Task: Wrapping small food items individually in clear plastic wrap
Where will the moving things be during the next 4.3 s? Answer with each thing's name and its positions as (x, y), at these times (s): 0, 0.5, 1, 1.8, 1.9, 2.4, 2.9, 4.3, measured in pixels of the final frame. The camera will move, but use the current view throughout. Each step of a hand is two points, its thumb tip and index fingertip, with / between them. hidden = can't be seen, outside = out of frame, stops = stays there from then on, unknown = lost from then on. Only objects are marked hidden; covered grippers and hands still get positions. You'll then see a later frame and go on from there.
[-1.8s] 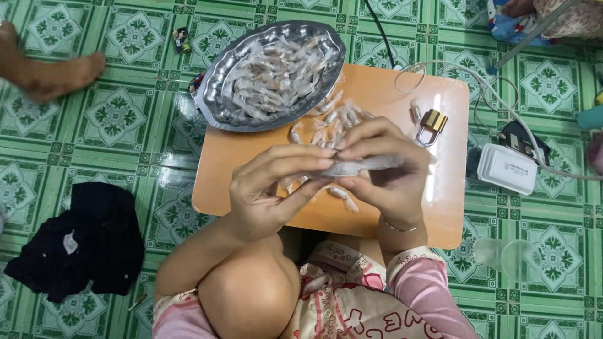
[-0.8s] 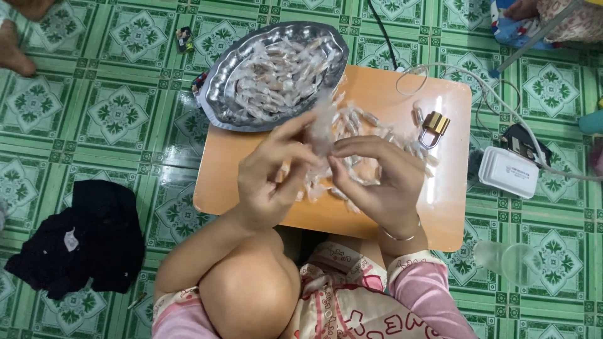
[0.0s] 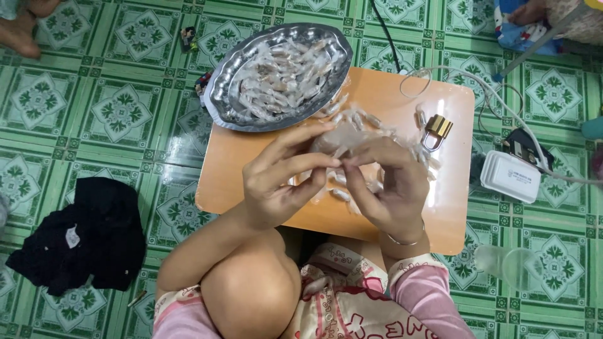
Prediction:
small brown food piece in clear plastic wrap: (339, 144) (347, 143) (359, 144) (351, 136) (348, 137) (329, 152) (331, 160) (335, 160)
left hand: (329, 163)/(336, 161) (330, 159)/(334, 153) (331, 163)/(347, 157) (335, 170)/(336, 118) (334, 168)/(334, 118) (326, 169)/(324, 146) (317, 178)/(318, 161) (304, 172)/(305, 166)
right hand: (347, 162)/(358, 159) (348, 172)/(356, 178) (359, 164)/(374, 166) (362, 152)/(393, 147) (360, 151)/(390, 147) (334, 158)/(337, 154) (330, 178)/(341, 172) (370, 196)/(364, 118)

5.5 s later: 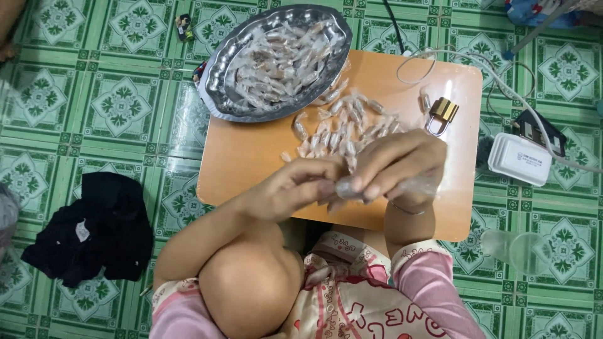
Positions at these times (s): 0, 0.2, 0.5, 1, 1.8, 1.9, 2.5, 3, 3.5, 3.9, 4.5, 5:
small brown food piece in clear plastic wrap: (351, 188) (352, 174) (363, 158) (353, 171) (312, 159) (306, 157) (317, 133) (329, 176) (343, 143) (340, 162) (338, 170) (326, 174)
left hand: (329, 185)/(331, 203) (338, 179)/(342, 196) (316, 154)/(318, 150) (341, 163)/(352, 150) (285, 139)/(288, 138) (279, 135)/(283, 137) (291, 142)/(292, 136) (299, 195)/(302, 195) (306, 175)/(299, 153) (324, 192)/(333, 193) (312, 194)/(321, 195) (306, 168)/(311, 171)
right hand: (384, 193)/(376, 190) (394, 167)/(369, 177) (369, 144)/(345, 142) (356, 160)/(333, 152) (338, 163)/(316, 183) (334, 166)/(317, 180) (337, 122)/(336, 123) (341, 147)/(338, 148) (374, 133)/(390, 127) (362, 141)/(366, 138) (358, 149)/(365, 147) (362, 203)/(358, 196)

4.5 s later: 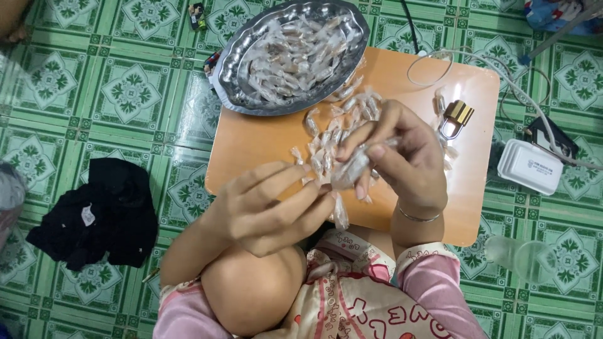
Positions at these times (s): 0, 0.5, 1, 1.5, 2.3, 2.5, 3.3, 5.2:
small brown food piece in clear plastic wrap: (351, 169) (339, 173) (318, 150) (313, 193) (290, 124) (327, 143) hidden hidden
left hand: (324, 193)/(333, 194) (318, 166)/(324, 169) (291, 161)/(289, 151) (286, 194)/(280, 177) (264, 121)/(283, 111) (304, 149)/(319, 149) (336, 205)/(349, 185) outside
right hand: (373, 149)/(381, 147) (375, 204)/(372, 198) (377, 169)/(373, 170) (350, 174)/(333, 196) (327, 130)/(317, 111) (368, 146)/(352, 130) (391, 107)/(396, 103) (436, 143)/(478, 87)

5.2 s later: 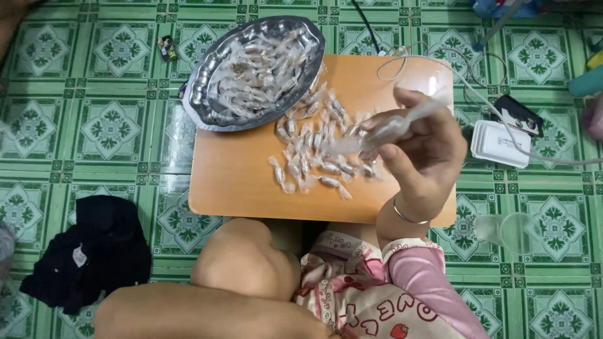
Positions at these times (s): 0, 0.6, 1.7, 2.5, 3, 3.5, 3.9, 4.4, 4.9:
small brown food piece in clear plastic wrap: (386, 131) (373, 150) (378, 163) (360, 194) (337, 186) (357, 174) (355, 182) (351, 184) (344, 194)
left hand: outside/(500, 307) (324, 257)/(337, 241) (343, 270)/(365, 249) (330, 192)/(330, 186) (304, 193)/(316, 184) (321, 200)/(327, 189) (324, 219)/(339, 211) (325, 200)/(322, 202) (312, 205)/(318, 193)
right hand: (380, 150)/(407, 94) (392, 157)/(388, 136) (386, 171)/(417, 121) (388, 198)/(385, 186) (369, 189)/(366, 178) (392, 158)/(379, 152) (379, 156)/(370, 157) (377, 163)/(375, 164) (376, 191)/(371, 182)

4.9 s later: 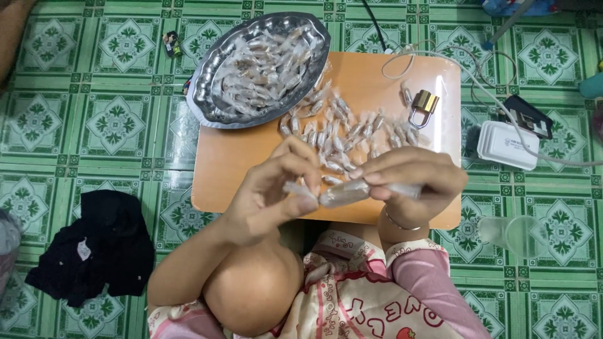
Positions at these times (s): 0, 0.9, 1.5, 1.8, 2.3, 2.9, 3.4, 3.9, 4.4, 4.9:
small brown food piece in clear plastic wrap: (345, 193) (299, 192) (301, 175) (312, 155) (344, 151) (351, 113) hidden hidden hidden hidden
small brown food piece in clear plastic wrap: hidden hidden hidden hidden hidden hidden hidden (319, 90) (333, 170) (326, 174)
left hand: (312, 203)/(319, 192) (271, 187)/(261, 183) (278, 179)/(270, 178) (280, 156)/(278, 148) (303, 170)/(323, 170) (262, 173)/(276, 135) (275, 176)/(288, 134) (284, 179)/(282, 147) (302, 168)/(303, 172) (294, 164)/(291, 162)
right hand: (377, 190)/(371, 181) (336, 169)/(299, 219) (312, 169)/(303, 162) (332, 137)/(328, 142) (355, 122)/(352, 122) (372, 117)/(366, 104) (326, 94)/(317, 86) (336, 92)/(334, 86) (360, 169)/(360, 155) (350, 175)/(358, 167)

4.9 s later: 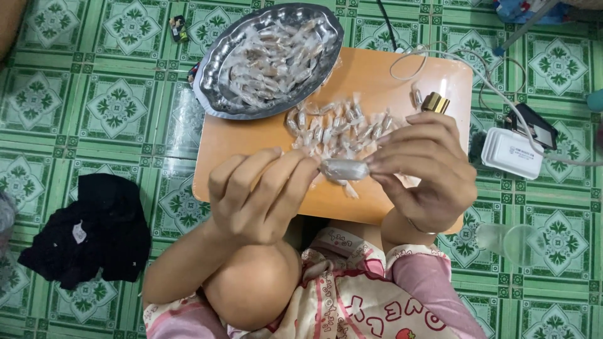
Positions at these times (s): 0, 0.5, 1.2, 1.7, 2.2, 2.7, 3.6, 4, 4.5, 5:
small brown food piece in clear plastic wrap: (345, 169) (343, 169) (371, 179) (359, 191) (359, 195) (349, 183) (361, 174) (348, 175) (347, 170) hidden
left hand: (313, 157)/(311, 154) (311, 174)/(325, 171) (337, 201)/(347, 231) (323, 192)/(342, 212) (327, 202)/(339, 210) (320, 191)/(320, 178) (326, 186)/(338, 210) (320, 176)/(322, 181) (319, 180)/(325, 164) (298, 175)/(295, 123)
right hand: (367, 172)/(378, 165) (371, 168)/(374, 174) (406, 172)/(410, 162) (388, 181)/(390, 171) (386, 187)/(390, 176) (376, 181)/(383, 180) (390, 167)/(397, 156) (377, 172)/(385, 162) (368, 166)/(375, 169) (377, 105)/(393, 79)

